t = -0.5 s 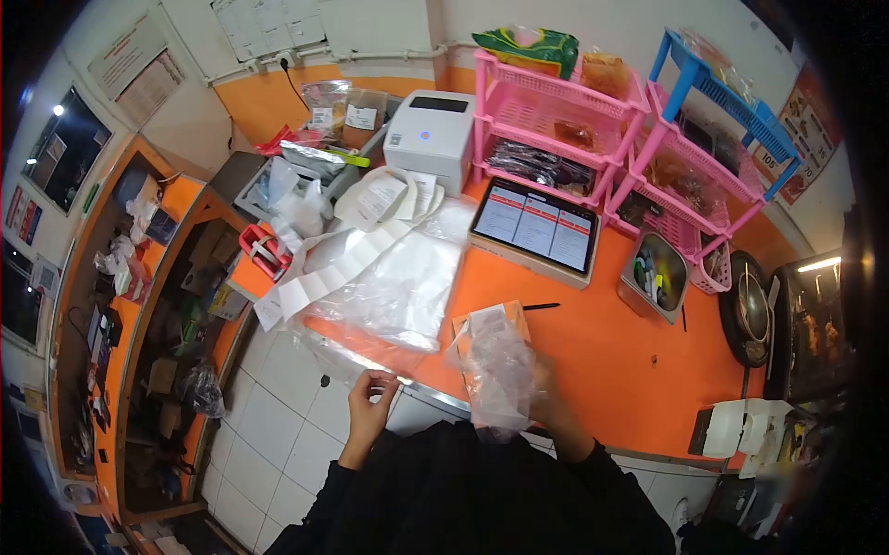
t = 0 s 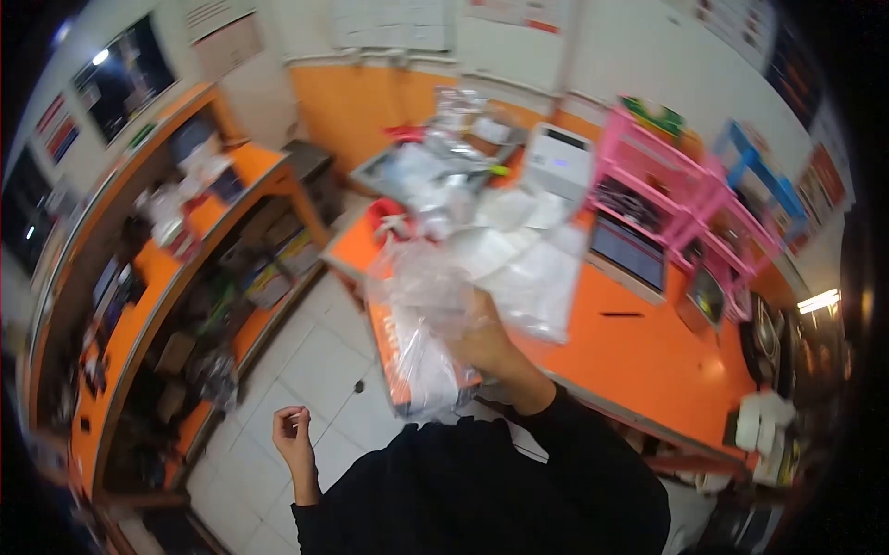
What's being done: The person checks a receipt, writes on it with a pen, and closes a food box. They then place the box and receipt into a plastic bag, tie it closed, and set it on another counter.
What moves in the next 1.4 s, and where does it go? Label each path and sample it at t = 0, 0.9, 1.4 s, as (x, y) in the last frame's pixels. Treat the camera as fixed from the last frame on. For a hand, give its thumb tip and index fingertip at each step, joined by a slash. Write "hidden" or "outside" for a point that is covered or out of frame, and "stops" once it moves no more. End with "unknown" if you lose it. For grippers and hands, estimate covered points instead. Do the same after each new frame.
plastic bag with orange food box: (421, 333) (192, 214) (197, 206)
left hand: (309, 409)/(303, 408) (183, 384)/(180, 387) (182, 368)/(181, 372)
right hand: (438, 318)/(429, 285) (188, 198)/(184, 189) (191, 195)/(201, 192)

